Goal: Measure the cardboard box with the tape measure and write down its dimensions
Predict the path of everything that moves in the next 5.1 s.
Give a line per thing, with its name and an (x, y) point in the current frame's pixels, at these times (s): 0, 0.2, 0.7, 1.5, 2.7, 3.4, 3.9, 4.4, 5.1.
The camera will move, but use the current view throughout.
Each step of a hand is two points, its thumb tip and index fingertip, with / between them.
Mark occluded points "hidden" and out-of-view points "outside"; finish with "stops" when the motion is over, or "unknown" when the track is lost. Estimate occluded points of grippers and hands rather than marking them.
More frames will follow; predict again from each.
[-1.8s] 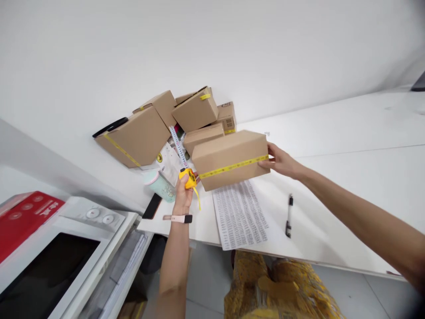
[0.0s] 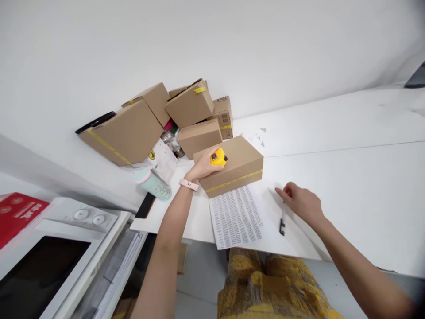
black and clear pen: (284, 215) (283, 218) (307, 208) (286, 230) (286, 228) (287, 227) (287, 227) stops
left hand: (223, 167)/(222, 148) (223, 163)/(224, 147) (253, 216)/(257, 205) (273, 255)/(267, 238) stops
right hand: (276, 188)/(285, 195) (276, 202)/(286, 206) (295, 201)/(286, 199) (262, 223)/(265, 224) (264, 225)/(272, 232) stops

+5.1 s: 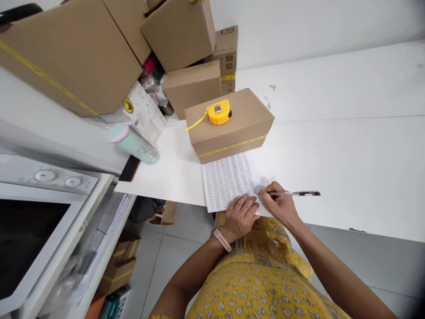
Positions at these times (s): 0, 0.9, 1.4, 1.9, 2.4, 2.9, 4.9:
yellow tape measure: (219, 113) (219, 113) (219, 113) (219, 113) (219, 113) (219, 113) (172, 130)
black and clear pen: (290, 193) (289, 193) (290, 194) (289, 194) (299, 197) (281, 190) (278, 189)
left hand: (260, 216)/(258, 204) (260, 216)/(258, 204) (260, 216)/(258, 204) (259, 215)/(258, 204) (260, 216)/(259, 205) (231, 142)/(227, 130) (171, 117)/(174, 125)
right hand: (259, 190)/(268, 197) (260, 190)/(267, 196) (261, 190)/(268, 196) (261, 191)/(268, 196) (270, 183)/(271, 185) (283, 178)/(270, 170) unknown

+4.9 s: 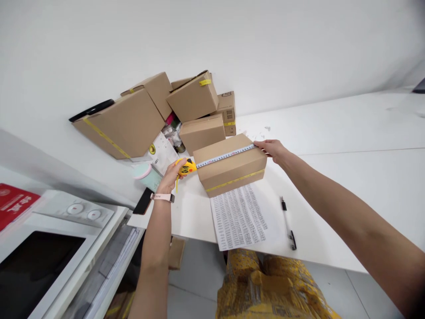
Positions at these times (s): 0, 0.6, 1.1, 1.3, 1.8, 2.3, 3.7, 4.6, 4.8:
yellow tape measure: (188, 167) (188, 169) (208, 204) (239, 220) (256, 189) (262, 191) (243, 212) (270, 216) (271, 216)
left hand: (188, 159)/(189, 163) (188, 160)/(190, 165) (212, 201)/(218, 191) (236, 209)/(241, 206) (255, 171)/(256, 179) (261, 175)/(259, 181) (246, 195)/(249, 199) (272, 197)/(270, 201) (273, 196)/(270, 202)

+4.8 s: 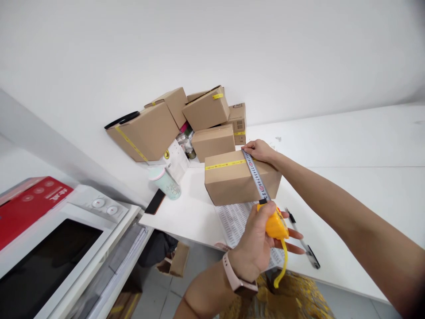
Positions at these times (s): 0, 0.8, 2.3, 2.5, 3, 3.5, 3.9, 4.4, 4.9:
yellow tape measure: (274, 221) (263, 225) (226, 157) stops
black and clear pen: (302, 239) (302, 239) (330, 244) (317, 246) (305, 249) stops
paper sheet with rows of writing: (244, 230) (244, 230) (244, 230) (245, 222) stops
left hand: (276, 202)/(275, 209) (282, 229)/(266, 206) (240, 176)/(239, 164) (267, 246)/(271, 239) (273, 266)/(279, 255) (273, 264)/(274, 254) stops
right hand: (244, 149)/(240, 152) (273, 142)/(276, 134) (318, 242)/(307, 234) (310, 228)/(299, 240) (273, 237)/(276, 240) (274, 240)/(282, 249) stops

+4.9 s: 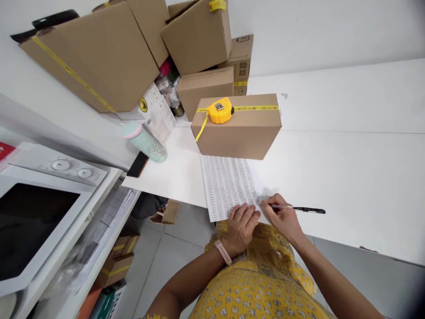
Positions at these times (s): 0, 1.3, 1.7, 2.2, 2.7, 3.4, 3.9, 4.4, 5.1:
black and clear pen: (294, 208) (294, 204) (293, 205) (293, 203) (294, 204) (294, 204) (300, 213) (282, 200) (284, 198)
paper sheet with rows of writing: (232, 188) (233, 188) (232, 188) (232, 188) (232, 188) (233, 188) (233, 188) (229, 205) (229, 205)
left hand: (257, 221)/(259, 212) (256, 221)/(259, 212) (257, 221)/(259, 213) (256, 221)/(259, 212) (257, 221)/(259, 213) (257, 221)/(259, 213) (257, 222)/(260, 214) (219, 135)/(209, 122) (227, 123)/(216, 114)
right hand: (261, 201)/(269, 209) (263, 199)/(271, 208) (263, 199)/(270, 207) (263, 199)/(271, 208) (263, 199)/(270, 207) (264, 199)/(271, 207) (277, 194)/(275, 193) (292, 191)/(278, 175) (290, 164)/(289, 151)

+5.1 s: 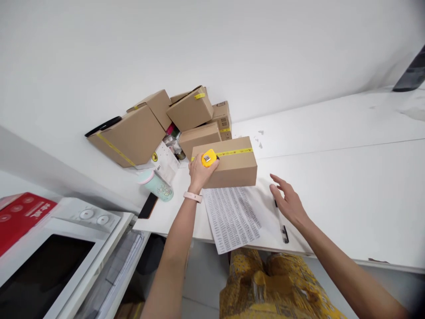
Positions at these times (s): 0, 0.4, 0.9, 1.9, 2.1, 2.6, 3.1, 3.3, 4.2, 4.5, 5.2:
brown cardboard box with yellow tape: (226, 163) (226, 184) (227, 190) (227, 190) (222, 192) stops
yellow tape measure: (209, 159) (197, 200) (226, 241) (173, 187) (173, 189) (172, 190) (172, 192) (172, 193) (220, 276) (246, 254) (238, 248)
left hand: (217, 162)/(209, 157) (201, 204)/(197, 196) (229, 248)/(227, 220) (172, 178)/(173, 183) (171, 180)/(174, 184) (171, 181)/(176, 184) (171, 183)/(177, 185) (172, 185)/(177, 187) (223, 282)/(231, 244) (245, 247)/(249, 237) (233, 239)/(243, 235)
right hand: (271, 186)/(270, 176) (265, 192)/(262, 182) (260, 217)/(252, 227) (254, 164)/(262, 178) (247, 170)/(259, 179) (243, 174)/(257, 180) (240, 175)/(252, 177) (241, 176)/(251, 178) (233, 158)/(238, 159) (216, 164)/(223, 164) (221, 164)/(223, 166)

